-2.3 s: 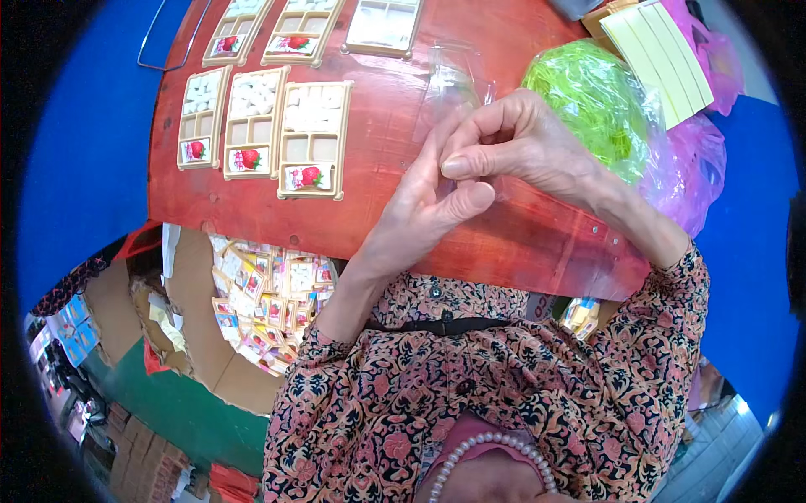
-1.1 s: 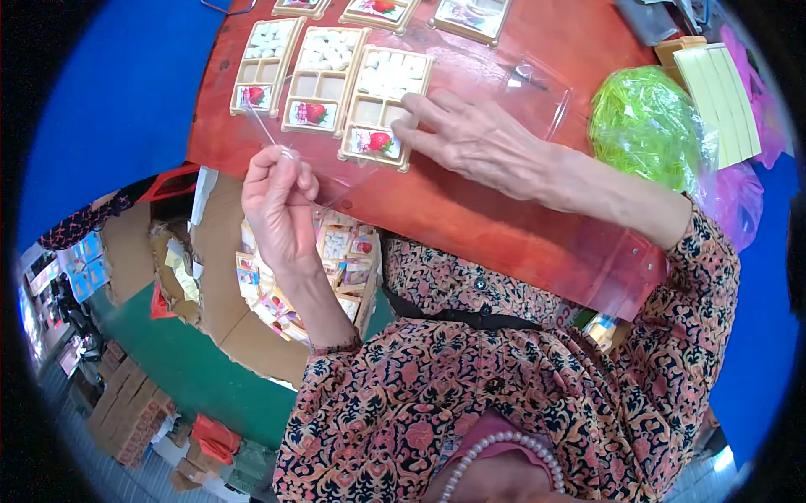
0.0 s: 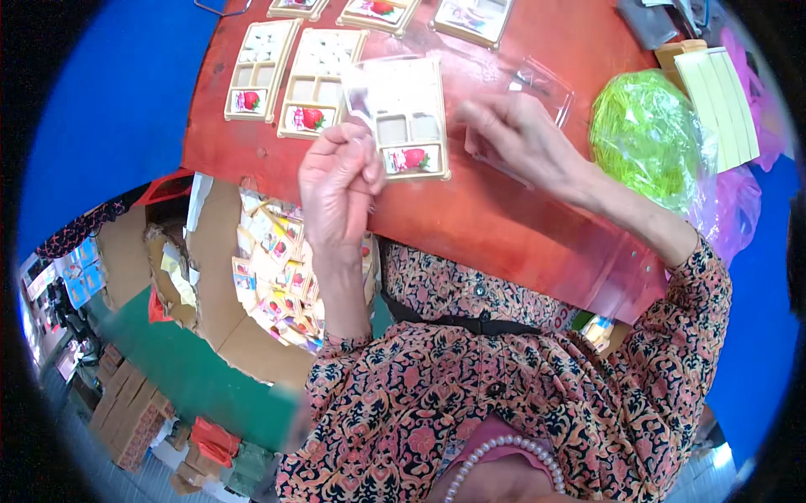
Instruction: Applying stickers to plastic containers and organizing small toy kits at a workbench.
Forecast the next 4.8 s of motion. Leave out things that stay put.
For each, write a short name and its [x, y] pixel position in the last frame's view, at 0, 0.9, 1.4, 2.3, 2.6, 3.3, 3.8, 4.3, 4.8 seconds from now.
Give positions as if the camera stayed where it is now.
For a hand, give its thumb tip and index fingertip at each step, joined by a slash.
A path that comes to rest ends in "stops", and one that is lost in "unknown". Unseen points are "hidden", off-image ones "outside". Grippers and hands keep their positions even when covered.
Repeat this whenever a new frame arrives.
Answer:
beige toy tray with white pieces: [403, 118] [406, 119] [411, 115] [443, 103] [457, 106] stops
beige toy tray with white pieces: [320, 82] [320, 82] [320, 82] [320, 82] [320, 82] [320, 82] [331, 69] [335, 96] [348, 76]
clear plastic lid: [393, 116] [406, 119] [411, 115] [442, 102] [455, 116] stops
clear plastic lid: [535, 98] [535, 98] [540, 100] [561, 79] [468, 61] [325, 75] [335, 74] [339, 96] [346, 79]
left hand: [356, 143]/[355, 131] [385, 134]/[368, 116] [440, 149]/[415, 101] [474, 165]/[448, 85] [339, 113]/[337, 75] [288, 113]/[278, 111] [296, 108]/[288, 102] [297, 116]/[289, 109] [364, 116]/[337, 70]
right hand: [464, 121]/[472, 137] [450, 128]/[458, 120] [486, 142]/[503, 131] [599, 130]/[595, 120] [532, 84]/[532, 96] [338, 30]/[357, 22] [368, 33]/[376, 23] [365, 55]/[374, 43] [370, 48]/[368, 37]

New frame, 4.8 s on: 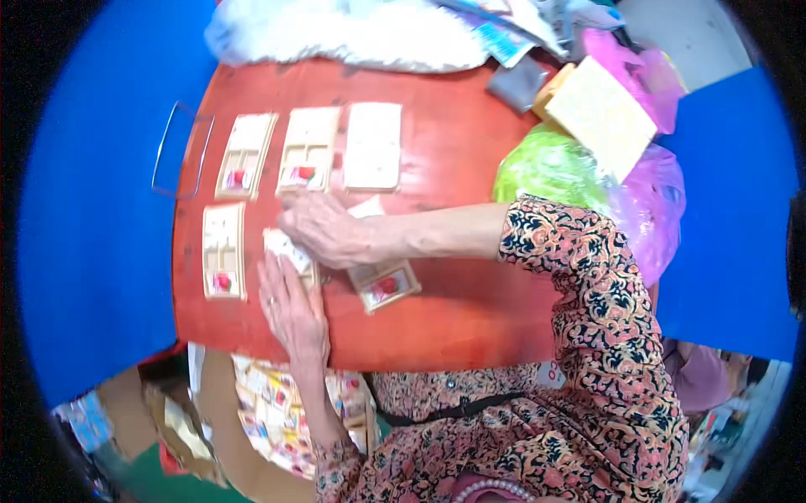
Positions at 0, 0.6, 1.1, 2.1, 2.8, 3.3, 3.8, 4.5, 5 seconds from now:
beige toy tray with white pieces: [291, 258] [292, 276] [294, 280] [284, 278] stops
clear plastic lid: [291, 258] [289, 274] [289, 277] [281, 277] [281, 277] hidden hidden hidden hidden
thin bunch of clear plastic lids: hidden hidden hidden hidden [469, 106] [493, 93] [505, 78] [424, 139] [431, 158]
thick grey-looking stack of plastic lids: [518, 83] [534, 82] [538, 89] [478, 123] [477, 134] [482, 120] [487, 92] stops
left hand: [312, 284]/[281, 255] [302, 296]/[283, 277] [290, 306]/[284, 290] [458, 128]/[444, 123] [463, 120]/[455, 116] [458, 131]/[450, 124] [447, 88]/[460, 108] [395, 108]/[424, 110] [394, 131]/[437, 133]
right hand: [298, 233]/[294, 224] [507, 96]/[506, 94] [494, 102]/[494, 99] [463, 119]/[467, 113] [471, 114]/[469, 108] [509, 76]/[513, 84] [528, 70]/[526, 77] [434, 175]/[434, 167] [430, 201]/[441, 206]

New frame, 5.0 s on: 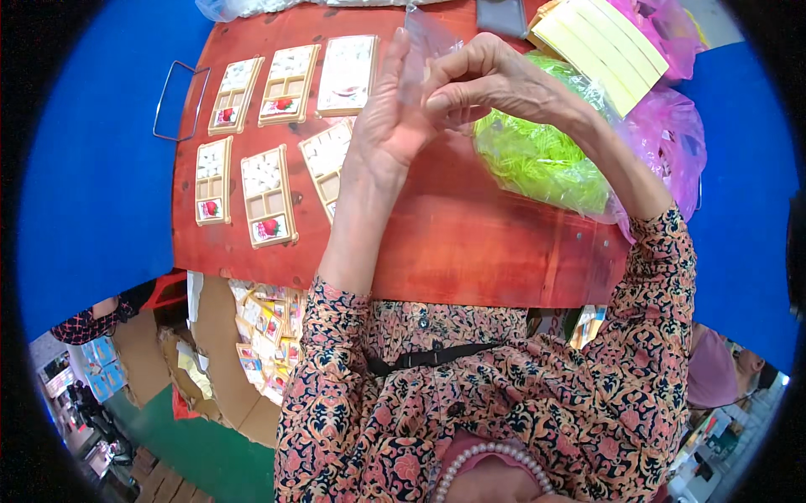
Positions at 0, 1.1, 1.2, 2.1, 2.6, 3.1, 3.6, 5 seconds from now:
thin bunch of clear plastic lids: [435, 65] [404, 84] [403, 84] [390, 87] [402, 97] [369, 123] [382, 116] [410, 129]
clear plastic lid: hidden hidden hidden hidden hidden [491, 13] [424, 56] [424, 56]
left hand: [394, 38]/[444, 45] [346, 57]/[410, 49] [346, 58]/[411, 49] [396, 76]/[404, 74] [394, 88]/[416, 80] [344, 109]/[373, 100] [383, 112]/[393, 95] [403, 130]/[424, 111]
right hand: [429, 107]/[442, 116] [420, 94]/[438, 102] [421, 94]/[440, 102] [416, 103]/[415, 121] [422, 108]/[438, 128] [499, 16]/[512, 32] [394, 148]/[409, 149] [423, 158]/[428, 171]

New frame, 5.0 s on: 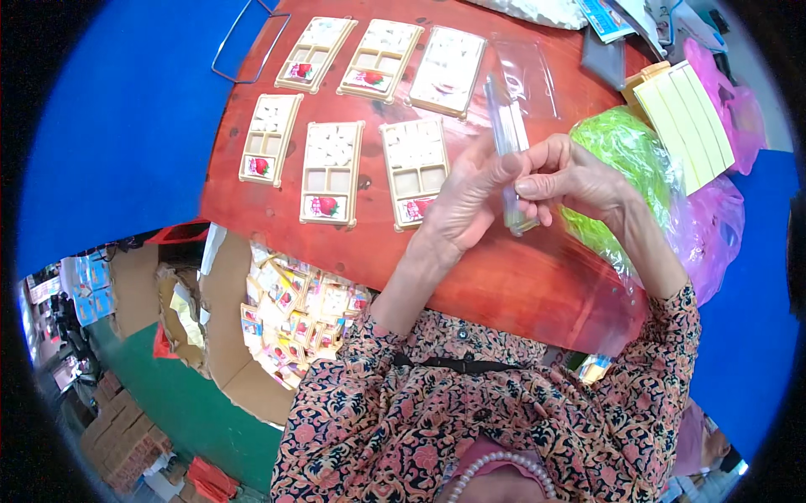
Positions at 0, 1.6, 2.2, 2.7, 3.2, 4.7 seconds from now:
thin bunch of clear plastic lids: [509, 151] [475, 180] [484, 183] [484, 184] [459, 189] [307, 95]
clear plastic lid: hidden hidden hidden hidden [487, 190] [408, 37]
left hand: [513, 154]/[518, 135] [475, 205]/[481, 134] [486, 198]/[499, 149] [485, 202]/[502, 157] [457, 178]/[461, 133] [331, 101]/[311, 60]
right hand: [516, 183]/[514, 195] [473, 174]/[470, 186] [485, 176]/[483, 192] [485, 176]/[484, 192] [499, 166]/[502, 189] [415, 35]/[423, 42]

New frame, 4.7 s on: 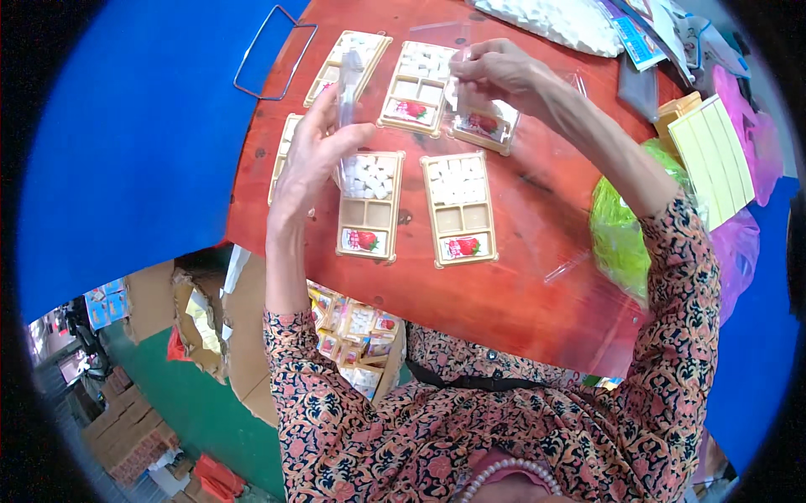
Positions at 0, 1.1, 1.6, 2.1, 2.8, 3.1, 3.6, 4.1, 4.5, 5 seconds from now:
beige toy tray with white pieces: [418, 88] [423, 88] [420, 95] [422, 97] [432, 82] [439, 79] [430, 73] stops
thin bunch of clear plastic lids: [348, 119] [377, 98] [367, 104] [373, 99] [411, 90] [387, 89] [302, 81] [280, 73] [326, 59] [327, 60]
clear plastic lid: [564, 88] [564, 88] [564, 88] [564, 88] [569, 118] [572, 112] [579, 98] [352, 55] [356, 81] [360, 82]
clear plastic lid: [441, 69] [421, 84] [419, 95] [422, 97] [432, 82] [439, 79] [430, 73] stops
left hand: [373, 126]/[349, 86] [396, 104]/[373, 77] [393, 99]/[376, 91] [400, 105]/[376, 82] [418, 123]/[410, 65] [417, 117]/[392, 50] [316, 92]/[307, 69] [293, 65]/[286, 62] [340, 75]/[308, 43] [343, 79]/[322, 42]
right hand: [445, 67]/[453, 73] [413, 71]/[426, 35] [421, 132]/[424, 57] [438, 97]/[458, 42] [553, 99]/[572, 80] [539, 145]/[553, 139] [577, 105]/[586, 115] [369, 66]/[363, 76] [363, 84]/[351, 88] [373, 114]/[373, 122]

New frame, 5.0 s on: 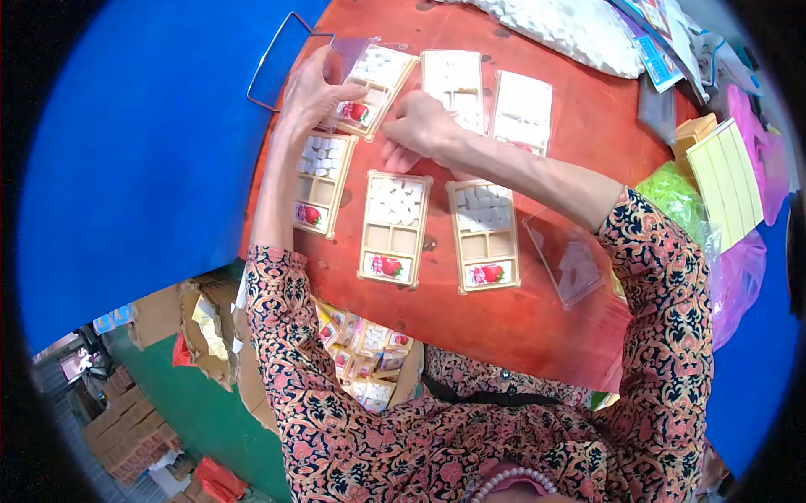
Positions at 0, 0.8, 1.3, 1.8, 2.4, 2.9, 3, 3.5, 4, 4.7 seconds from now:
thin bunch of clear plastic lids: [343, 69] [338, 70] [343, 53] [309, 77] [272, 218] [342, 234] [356, 229] [403, 217] [282, 184] [305, 143]
clear plastic lid: [378, 94] [372, 90] [375, 71] [386, 93] stops
clear plastic lid: [564, 259] [564, 259] [564, 259] [564, 259] [537, 192] [457, 181] [472, 178] [477, 172] [361, 135] [404, 117]
left hand: [359, 90]/[337, 51] [357, 92]/[334, 47] [358, 71]/[335, 39] [330, 84]/[295, 54] [285, 219]/[267, 200] [360, 237]/[340, 199] [385, 241]/[350, 188] [419, 236]/[380, 177] [293, 174]/[273, 166] [322, 153]/[285, 137]
right hand: [390, 127]/[389, 135] [372, 137]/[367, 113] [379, 103]/[368, 84] [542, 223]/[551, 206] [568, 204]/[577, 200] [462, 173]/[464, 184] [474, 161]/[475, 174] [484, 150]/[482, 163] [358, 134]/[359, 145] [401, 118]/[401, 127]

